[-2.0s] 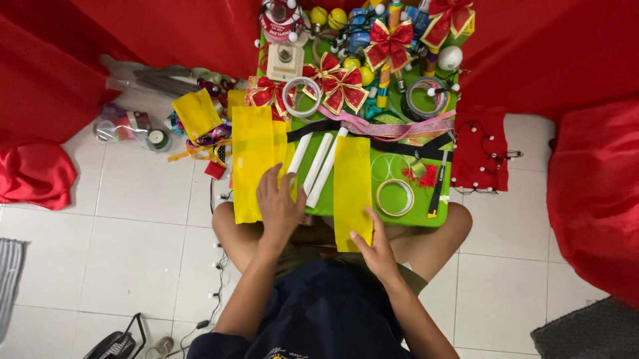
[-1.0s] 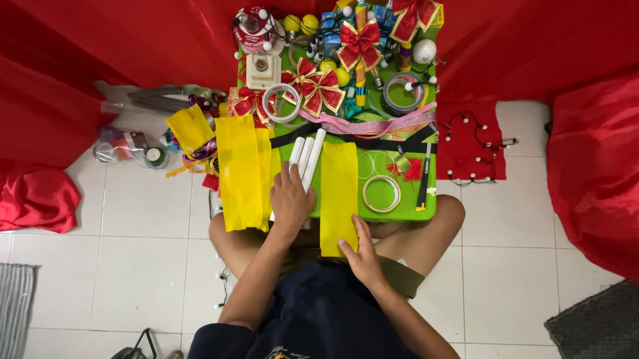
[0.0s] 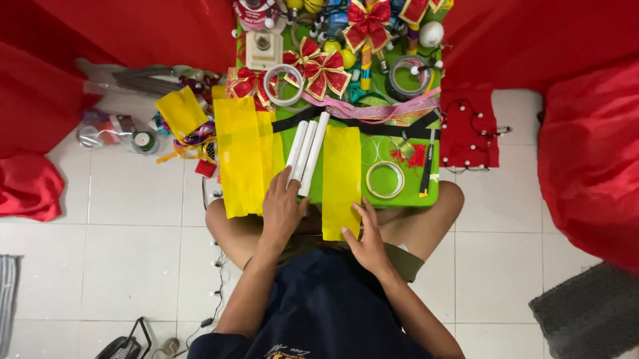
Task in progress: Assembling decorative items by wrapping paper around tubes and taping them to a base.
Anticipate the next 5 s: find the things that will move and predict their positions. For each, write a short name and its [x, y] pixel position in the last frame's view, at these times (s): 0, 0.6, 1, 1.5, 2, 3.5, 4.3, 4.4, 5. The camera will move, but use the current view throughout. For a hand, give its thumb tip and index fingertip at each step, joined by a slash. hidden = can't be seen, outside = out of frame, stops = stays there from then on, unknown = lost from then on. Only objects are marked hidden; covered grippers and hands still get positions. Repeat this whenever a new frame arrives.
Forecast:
yellow paper sheet: [341, 183] [340, 184] [338, 185] [347, 202] [337, 228] [221, 211] [222, 213] [222, 212] [229, 210]
long white paper tube: [313, 154] [313, 154] [313, 154] [313, 154] [313, 154] [311, 157] [322, 156] [325, 158] [314, 169]
white paper tube with flared end: [292, 160] [290, 159] [287, 161] [278, 167] stops
left hand: [306, 198]/[298, 189] [310, 196]/[299, 176] [309, 194]/[306, 180] [319, 209]/[328, 205] [322, 219]/[334, 207] [202, 214]/[204, 191] [204, 216]/[206, 193] [203, 215]/[206, 193] [210, 211]/[213, 190]
right hand: [343, 227]/[353, 201] [343, 227]/[352, 203] [344, 227]/[355, 206] [354, 230]/[361, 212] [361, 261]/[351, 243] [298, 200]/[301, 177] [316, 184]/[329, 162] [328, 184]/[333, 166] [312, 203]/[325, 176]

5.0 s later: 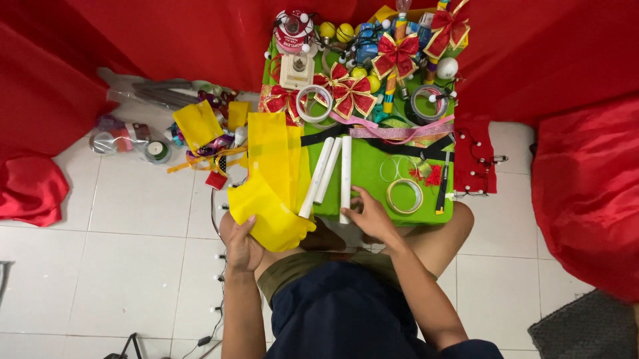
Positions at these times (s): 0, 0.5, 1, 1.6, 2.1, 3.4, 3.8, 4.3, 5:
yellow paper sheet: [268, 213] [249, 216] [250, 217] [260, 211] [271, 210] [337, 211] [345, 217] [334, 218] [337, 223]
short white paper tube: [329, 171] [329, 171] [330, 163] [336, 173] [339, 173] [421, 202] [412, 200] [391, 198] [394, 201]
long white paper tube: [345, 179] [314, 164] [311, 162] [317, 160] stops
left hand: [250, 214]/[253, 194] [231, 220]/[233, 198] [231, 219]/[233, 198] [239, 213]/[242, 193] [253, 212]/[255, 190] [323, 216]/[331, 202] [341, 227]/[348, 215] [325, 221]/[328, 202] [301, 210]/[312, 191]
right hand: [342, 212]/[352, 187] [303, 193]/[312, 164] [291, 190]/[300, 167] [335, 181]/[344, 174] [334, 182]/[336, 168] [430, 225]/[422, 211] [397, 229]/[414, 214] [373, 232]/[384, 223] [383, 237]/[391, 224]

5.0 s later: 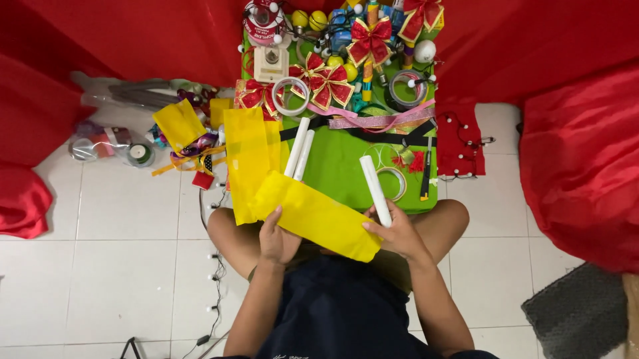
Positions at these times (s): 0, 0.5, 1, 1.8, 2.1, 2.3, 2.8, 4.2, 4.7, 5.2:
yellow paper sheet: [316, 216] [323, 196] [318, 196] [347, 214] [345, 214] [339, 203] [351, 198] stops
short white paper tube: [375, 190] [368, 161] [402, 163] [448, 163] [411, 186] [407, 186] [408, 172] [344, 227] [347, 234] [356, 226]
beige masking tape roll: [388, 184] [388, 184] [385, 184] [417, 173] stops
left hand: [279, 206]/[290, 186] [281, 200]/[273, 189] [279, 198]/[274, 188] [334, 216]/[337, 201] [317, 205]/[312, 187] [299, 193]/[293, 179] [306, 208]/[291, 185] [312, 232]/[311, 210] [320, 246]/[320, 227] [331, 234]/[337, 223]
right hand: [364, 227]/[372, 214] [368, 194]/[372, 181] [392, 186]/[407, 178] [428, 177]/[444, 179] [394, 212]/[401, 205] [388, 220]/[398, 208] [397, 201]/[409, 189] [377, 234]/[382, 222] [379, 239]/[388, 230] [386, 230]/[387, 223]

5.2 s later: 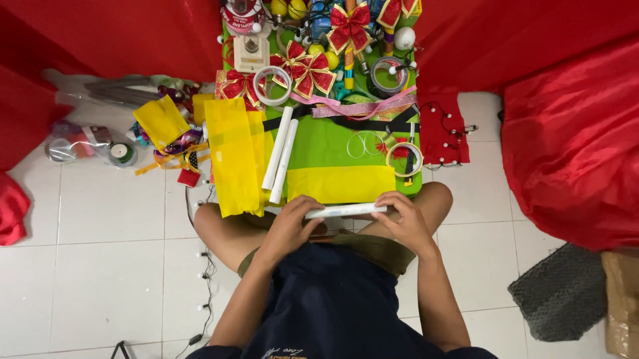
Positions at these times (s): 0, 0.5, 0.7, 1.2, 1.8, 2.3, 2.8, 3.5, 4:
short white paper tube: [344, 210] [347, 184] [345, 181] [342, 173] [344, 169] [346, 169] [344, 168] [343, 164] [342, 162]
left hand: [320, 219]/[325, 208] [323, 196]/[328, 180] [317, 188]/[324, 178] [314, 180]/[317, 170] [315, 186]/[318, 170] [357, 240]/[360, 237] [342, 193]/[339, 165] [342, 187]/[334, 158] [342, 182]/[333, 153]
right hand: [374, 214]/[375, 206] [374, 189]/[369, 180] [371, 187]/[367, 177] [367, 179]/[365, 168] [416, 178]/[414, 162] [375, 180]/[375, 169] [348, 187]/[351, 164] [352, 182]/[350, 157] [351, 176]/[350, 152]

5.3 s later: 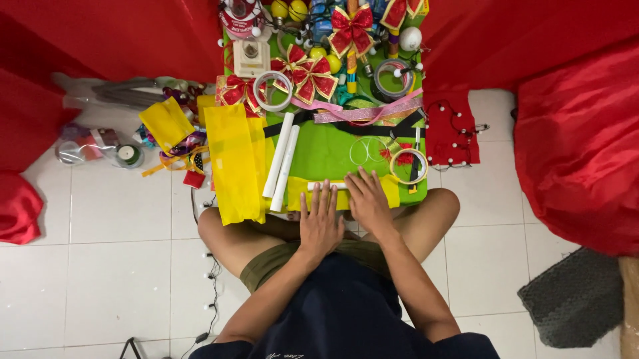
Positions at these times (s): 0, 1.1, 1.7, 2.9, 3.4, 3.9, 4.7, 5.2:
left hand: [342, 216]/[337, 186] [327, 185]/[333, 183] [327, 190]/[335, 185] [329, 197]/[333, 197] [333, 197]/[332, 191] [331, 203]/[337, 192] [329, 202]/[335, 194] [326, 190]/[333, 184]
right hand: [352, 194]/[343, 178] [360, 189]/[353, 181] [369, 191]/[355, 185] [359, 195]/[354, 191] [360, 197]/[357, 194] [357, 204]/[360, 198] [359, 203]/[359, 200] [358, 194]/[355, 187]

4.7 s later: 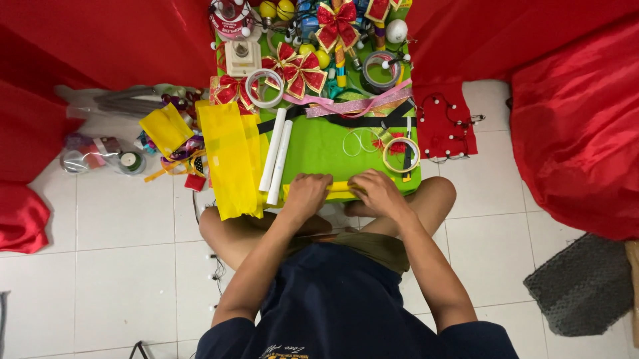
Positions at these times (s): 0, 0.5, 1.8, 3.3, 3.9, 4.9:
yellow paper sheet: [338, 190] [337, 184] [339, 182] [319, 173] [308, 186] [311, 190]
short white paper tube: [339, 185] [337, 178] [323, 189] [312, 169] hidden hidden
left hand: [324, 193]/[329, 185] [320, 182]/[327, 175] [326, 202]/[329, 186] [315, 196]/[300, 181] [302, 206]/[291, 180] [318, 199]/[316, 186]
right hand: [352, 191]/[352, 188] [351, 183]/[348, 176] [341, 197]/[340, 176] [299, 194]/[305, 176] [311, 207]/[317, 171] [326, 216]/[325, 175]

